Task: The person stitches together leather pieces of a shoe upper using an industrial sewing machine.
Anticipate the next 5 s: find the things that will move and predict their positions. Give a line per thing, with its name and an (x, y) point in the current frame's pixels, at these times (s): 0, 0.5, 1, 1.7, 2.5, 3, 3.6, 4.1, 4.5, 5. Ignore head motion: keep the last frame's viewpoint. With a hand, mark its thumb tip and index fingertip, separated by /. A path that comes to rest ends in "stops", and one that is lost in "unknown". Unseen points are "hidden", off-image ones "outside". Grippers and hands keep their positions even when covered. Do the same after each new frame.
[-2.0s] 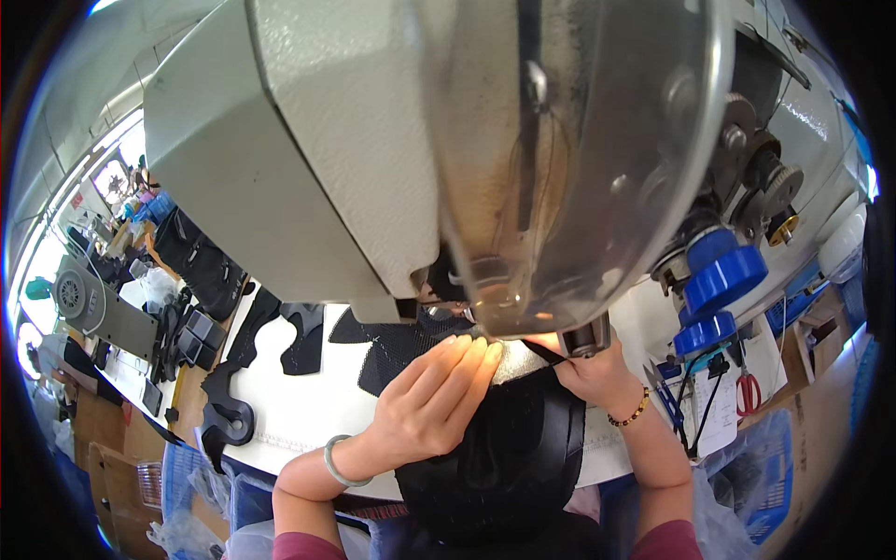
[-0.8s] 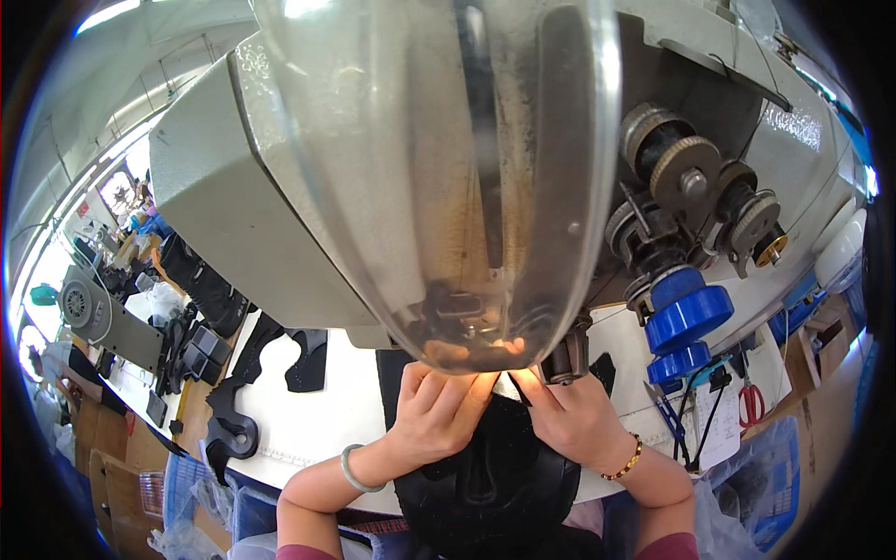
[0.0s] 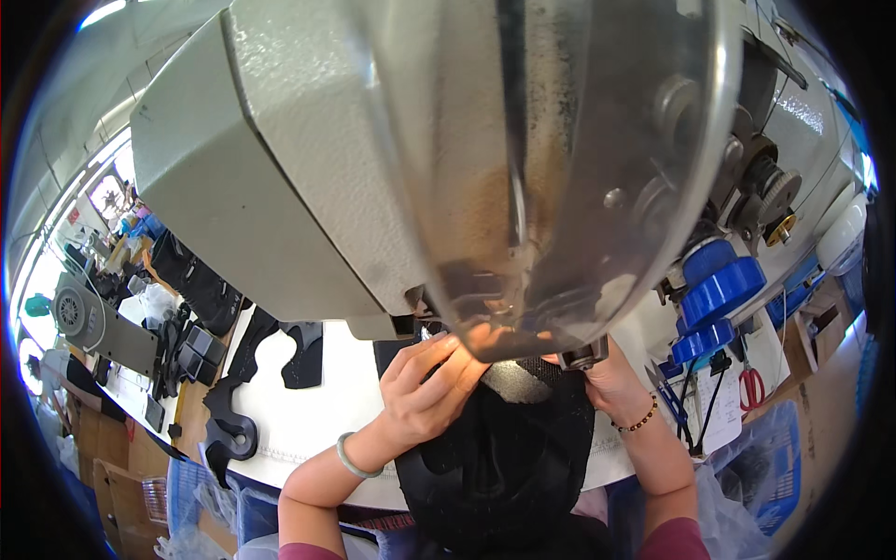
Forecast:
black mesh shoe upper: (496, 437) (496, 437) (488, 439) (487, 434) (513, 410) (491, 451) (470, 444) (463, 448) (457, 437) (469, 424)
black leather cut-out overlay piece: (228, 434) (228, 434) (228, 434) (228, 434) (228, 434) (228, 434) (228, 434) (224, 429) (143, 455) (470, 483)
left hand: (470, 368)/(483, 357) (465, 381)/(488, 356) (461, 375)/(482, 363) (447, 367)/(475, 351) (468, 367)/(513, 347) (456, 369)/(466, 387) (242, 377)/(235, 377) (195, 388)/(200, 391) (130, 377)/(146, 397) (485, 410)/(481, 423)
right hand: (546, 359)/(539, 328) (535, 366)/(529, 349) (521, 383)/(507, 381) (507, 394)/(504, 388) (618, 272)/(624, 265) (437, 388)/(424, 372) (521, 441)/(513, 394) (505, 434)/(512, 372) (495, 387)/(508, 367) (500, 388)/(504, 365)

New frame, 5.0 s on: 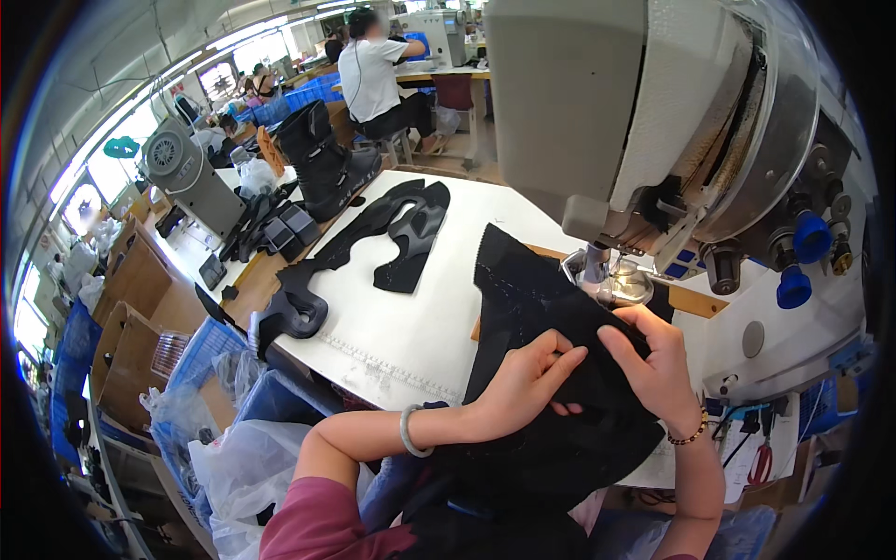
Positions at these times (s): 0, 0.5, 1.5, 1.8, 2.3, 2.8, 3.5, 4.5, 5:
black mesh shoe upper: (560, 364) (594, 390) (582, 401) (581, 400) (585, 398) (568, 393) (583, 386) stops
black leather cut-out overlay piece: (539, 420) (588, 367) (618, 362) (616, 364) (623, 361) (601, 353) (621, 353) (620, 339) (619, 339)
left hand: (579, 356)/(567, 370) (589, 344)/(614, 300) (563, 321)/(550, 309) (559, 323)/(548, 309) (556, 319)/(545, 302) (566, 327)/(563, 269) (578, 316)/(590, 294) (590, 320)/(601, 292) (585, 321)/(598, 300)
right hand: (604, 337)/(610, 322) (663, 348)/(687, 313) (622, 387)/(628, 384) (615, 389)/(625, 385) (617, 385)/(636, 386) (615, 377)/(609, 345) (627, 370)/(622, 334) (643, 334)/(649, 325) (638, 332)/(645, 323)

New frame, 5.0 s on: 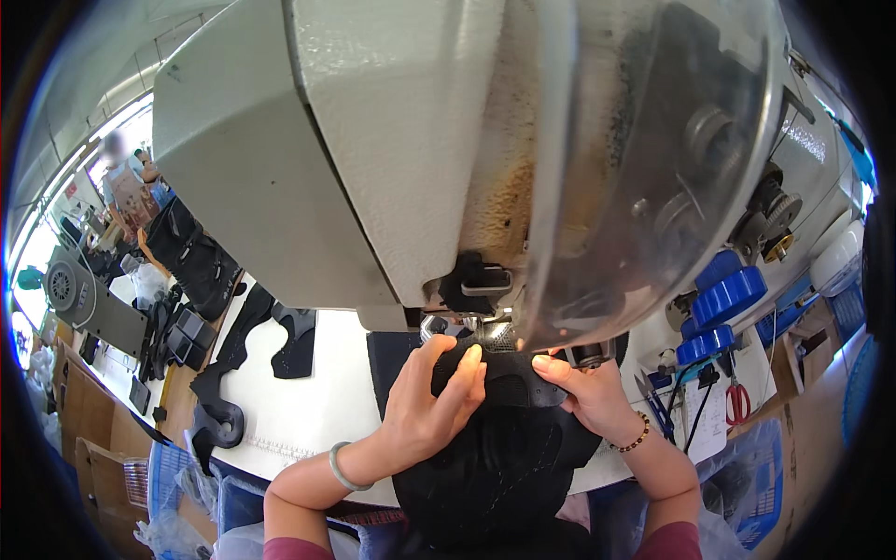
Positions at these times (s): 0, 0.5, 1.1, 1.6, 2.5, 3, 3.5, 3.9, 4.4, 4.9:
black mesh shoe upper: (490, 437) (493, 433) (492, 435) (498, 434) (534, 443) (539, 445) (523, 423) (497, 440) (505, 443) (500, 432)
black leather cut-out overlay piece: (512, 381) (511, 390) (512, 389) (523, 416) (517, 388) (523, 392) (506, 386) (502, 393) (502, 401) (494, 389)
left hand: (472, 370)/(474, 350) (473, 360)/(474, 335) (467, 399)/(492, 359) (466, 387)/(495, 348) (524, 432)/(521, 414) (550, 424)/(543, 423) (556, 430)/(544, 429) (448, 394)/(435, 411) (440, 383)/(437, 413) (433, 361)/(431, 392)
right hand: (535, 361)/(541, 348) (538, 351)/(541, 327) (518, 368)/(529, 365) (587, 380)/(587, 345) (568, 406)/(564, 376) (566, 400)/(572, 385) (563, 402)/(545, 376) (564, 403)/(549, 377) (563, 421)/(547, 375) (554, 410)/(550, 392)

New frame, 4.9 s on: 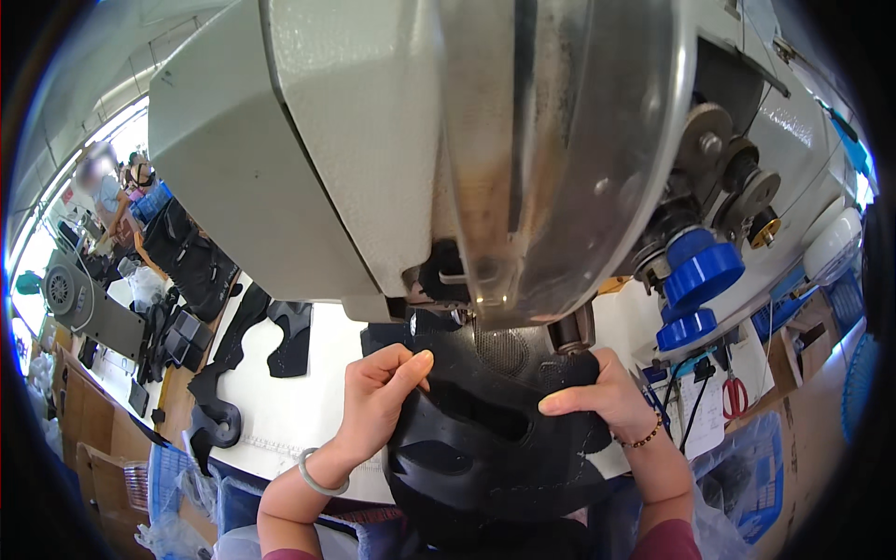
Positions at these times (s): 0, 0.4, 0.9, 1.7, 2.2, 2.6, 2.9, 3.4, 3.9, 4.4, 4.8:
black mesh shoe upper: (493, 427) (488, 423) (475, 429) (470, 438) (465, 431) (472, 430) (474, 422) (469, 431) (474, 431) stops
black leather cut-out overlay piece: (487, 384) (484, 371) (487, 366) (471, 359) (470, 335) (463, 328) (445, 332) (414, 338) (383, 343) (380, 332) (381, 335)
left hand: (426, 356)/(425, 387) (425, 335)/(420, 368) (423, 326)/(407, 319) (450, 397)/(467, 350) (434, 372)/(447, 348) (427, 358)/(448, 335) (424, 361)/(449, 332) (434, 370)/(454, 329) (441, 378)/(458, 341) (431, 373)/(449, 348) (417, 384)/(444, 349)
right hand: (547, 405)/(543, 387) (541, 389)/(533, 359) (522, 387)/(517, 353) (471, 381)/(466, 370) (462, 358)/(458, 359) (470, 356)/(464, 361) (449, 387)/(449, 414) (465, 377)/(467, 413) (480, 367)/(473, 385) (504, 361)/(491, 358) (451, 403)/(434, 407)

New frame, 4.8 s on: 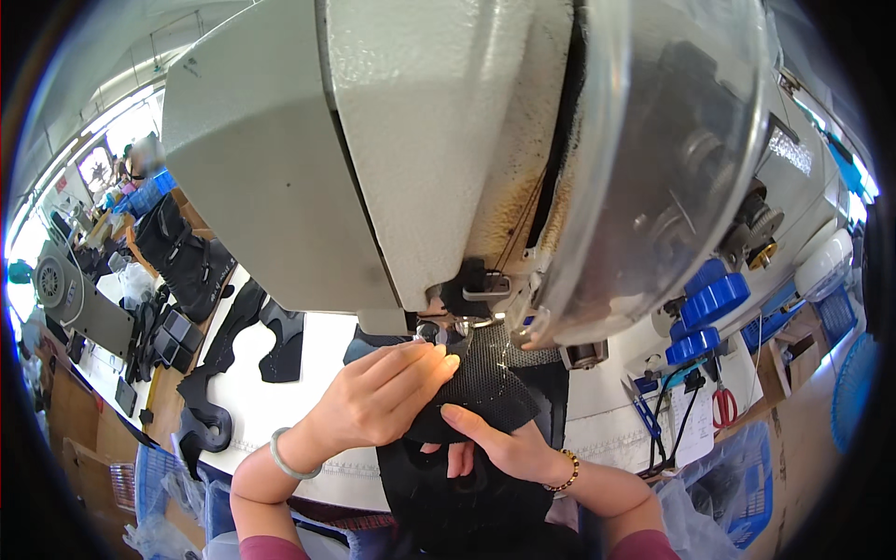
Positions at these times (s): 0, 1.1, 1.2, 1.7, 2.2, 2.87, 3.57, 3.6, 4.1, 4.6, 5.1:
black mesh shoe upper: (473, 434) (470, 448) (469, 448) (465, 441) (457, 465) (464, 463) (478, 451) (474, 454) (463, 447) (472, 449) (475, 431)
black leather cut-out overlay piece: (381, 344) (417, 405) (413, 409) (415, 418) (456, 413) (473, 409) (489, 416) (485, 417) (491, 406) (497, 414) (503, 392)
left hand: (416, 393)/(445, 359) (405, 378)/(442, 356) (406, 380)/(442, 361) (415, 376)/(451, 351) (435, 381)/(459, 350) (453, 379)/(462, 346) (424, 394)/(458, 356) (424, 392)/(457, 355) (443, 410)/(464, 405) (437, 415)/(462, 413) (442, 398)/(466, 395)
right hand: (451, 413)/(433, 416) (440, 413)/(432, 414) (436, 413)/(425, 416) (449, 401)/(427, 404) (465, 415)/(441, 432) (486, 385)/(469, 392) (512, 352)/(506, 336) (511, 349)/(505, 335) (549, 374)/(568, 397) (542, 378)/(578, 393) (546, 357)/(545, 361)

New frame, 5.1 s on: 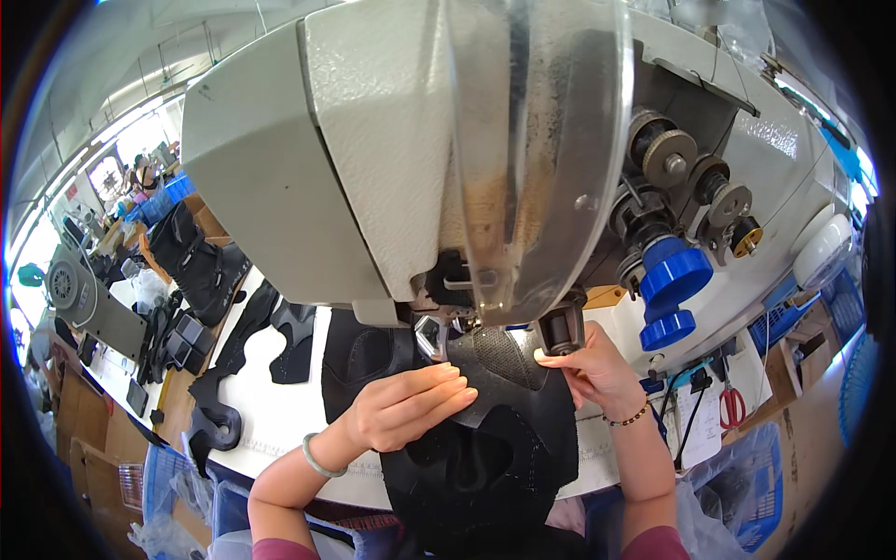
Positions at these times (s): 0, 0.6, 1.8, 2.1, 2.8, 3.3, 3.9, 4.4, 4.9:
black mesh shoe upper: (473, 427) (469, 430) (468, 434) (476, 438) (476, 445) (475, 448) (477, 439) stops
black leather cut-out overlay piece: (501, 389) (492, 376) (473, 389) (474, 394) (474, 364) (471, 356) (462, 359) (478, 362) (479, 366)
left hand: (442, 395)/(464, 391) (439, 376)/(461, 367) (431, 367)/(438, 345) (411, 385)/(418, 361) (460, 391)/(471, 376) (450, 400)/(471, 373) (457, 393)/(474, 375) (450, 376)/(466, 354) (461, 363)/(463, 346)
right hand: (544, 354)/(543, 359) (551, 330)/(539, 329) (514, 369)/(510, 374) (514, 366)/(514, 375) (528, 351)/(507, 375) (503, 366)/(501, 375) (548, 331)/(541, 309) (549, 305)/(537, 305) (554, 325)/(533, 330)

